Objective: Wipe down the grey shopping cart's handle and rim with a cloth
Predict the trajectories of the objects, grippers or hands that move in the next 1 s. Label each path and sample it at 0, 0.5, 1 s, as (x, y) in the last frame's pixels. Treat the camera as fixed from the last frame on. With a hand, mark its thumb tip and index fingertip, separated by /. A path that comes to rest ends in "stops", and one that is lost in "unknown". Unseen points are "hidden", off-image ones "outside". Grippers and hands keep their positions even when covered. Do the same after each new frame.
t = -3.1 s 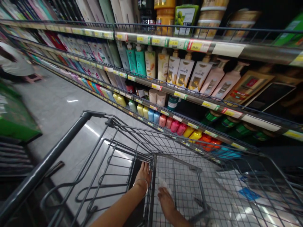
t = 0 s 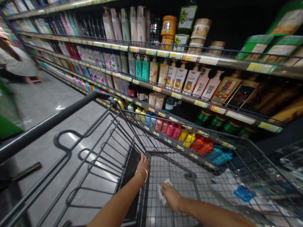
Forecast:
white cloth: (164, 191) (168, 169) (173, 181)
left hand: (147, 171)/(150, 166) (146, 174)/(148, 166) (144, 178)/(149, 168)
right hand: (168, 201)/(162, 198) (173, 178)/(167, 176) (178, 196)/(170, 184)

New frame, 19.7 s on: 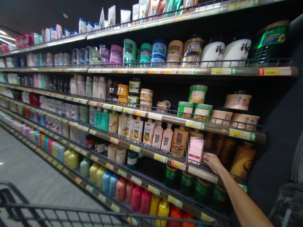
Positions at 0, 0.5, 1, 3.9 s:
right hand: (200, 156)/(199, 154) (210, 164)/(208, 162) unknown

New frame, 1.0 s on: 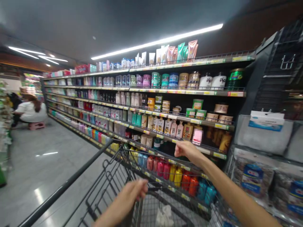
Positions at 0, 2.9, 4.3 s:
white cloth: (165, 216) (144, 183) (131, 189)
left hand: (142, 181)/(148, 189) (119, 174)/(119, 167) (108, 165)/(111, 164)
right hand: (174, 141)/(178, 152) (143, 180)/(144, 175) (129, 193)/(124, 190)

